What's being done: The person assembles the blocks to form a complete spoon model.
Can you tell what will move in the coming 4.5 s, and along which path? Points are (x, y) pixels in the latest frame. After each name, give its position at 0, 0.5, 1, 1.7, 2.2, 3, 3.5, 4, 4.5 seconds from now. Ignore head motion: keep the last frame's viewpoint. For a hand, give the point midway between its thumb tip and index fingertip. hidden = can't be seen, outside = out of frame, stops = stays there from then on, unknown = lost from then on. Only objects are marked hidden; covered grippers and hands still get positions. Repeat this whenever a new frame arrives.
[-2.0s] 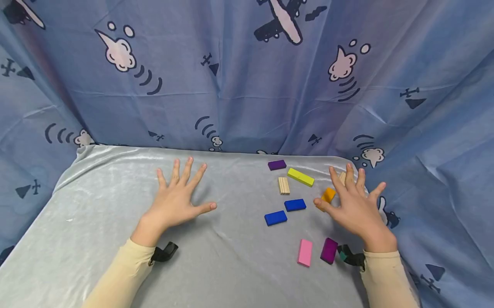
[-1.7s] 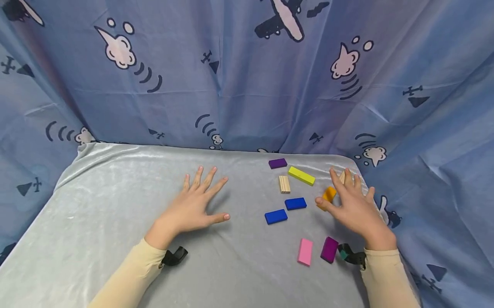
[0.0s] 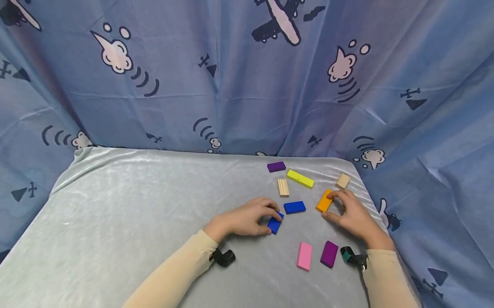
blue rectangular block: (276, 223) (275, 223) (254, 223) (228, 238) (230, 250) stops
orange rectangular block: (325, 201) (325, 201) (325, 201) (325, 201) (324, 201) (325, 200) (324, 200) (306, 192) (259, 200)
left hand: (285, 226) (283, 225) (262, 225) (236, 243) (235, 257) stops
right hand: (333, 205) (332, 206) (333, 205) (332, 205) (331, 205) (332, 204) (332, 202) (314, 199) (267, 207)

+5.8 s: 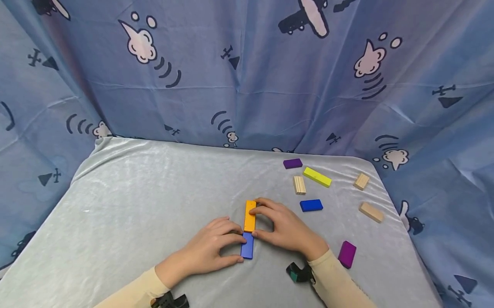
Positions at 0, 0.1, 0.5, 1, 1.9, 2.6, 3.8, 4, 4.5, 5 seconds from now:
pink rectangular block: (325, 255) (325, 255) (325, 255) (325, 255) (325, 255) hidden (322, 256) (320, 256) (304, 253) (281, 258)
right hand: (259, 222) (259, 222) (259, 224) (259, 223) (259, 223) (282, 227) (327, 260) (325, 260) (309, 256) (286, 261)

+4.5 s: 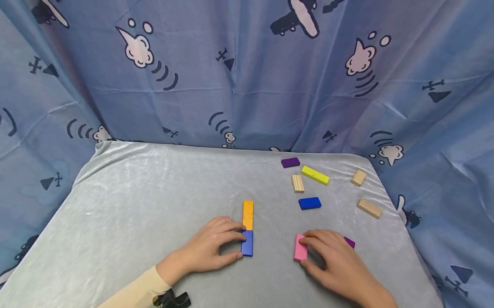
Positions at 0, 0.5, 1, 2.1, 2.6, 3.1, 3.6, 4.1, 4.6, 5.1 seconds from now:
pink rectangular block: (301, 247) (278, 252) (258, 264) (246, 269) stops
right hand: (308, 251) (285, 257) (265, 269) (253, 274) (252, 275) (252, 275) (253, 275) (271, 241) (304, 201) (320, 201)

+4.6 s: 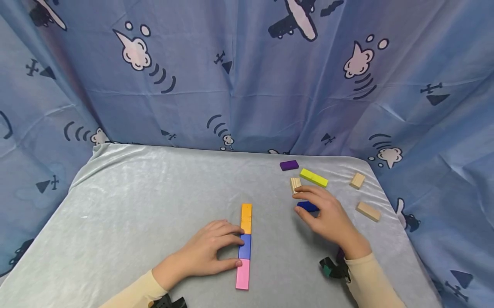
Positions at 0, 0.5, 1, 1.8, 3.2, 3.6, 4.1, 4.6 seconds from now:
blue rectangular block: (309, 206) (309, 206) (308, 206) (308, 206) (284, 195) (267, 190) (250, 193) (248, 197)
right hand: (302, 204) (319, 204) (320, 207) (319, 208) (295, 198) (279, 193) (262, 196) (258, 200)

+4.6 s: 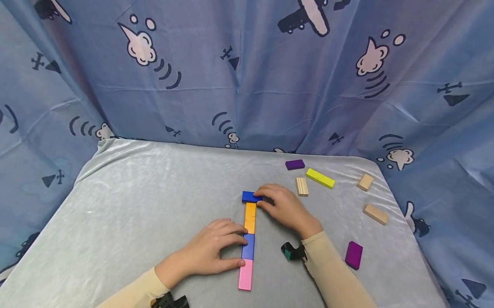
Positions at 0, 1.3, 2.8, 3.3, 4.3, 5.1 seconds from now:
right hand: (263, 200) (265, 202) (327, 175) (331, 180) stops

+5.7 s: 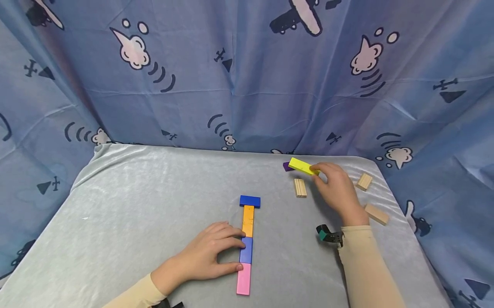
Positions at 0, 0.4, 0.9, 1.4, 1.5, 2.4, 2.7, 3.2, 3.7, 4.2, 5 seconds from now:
long yellow block: (304, 167) (287, 168) (265, 173) (252, 185) (251, 187) (250, 192) stops
right hand: (320, 172) (303, 173) (282, 179) (269, 187) (268, 189) (267, 193) (268, 195) (268, 194) (288, 180) (310, 183) (310, 190)

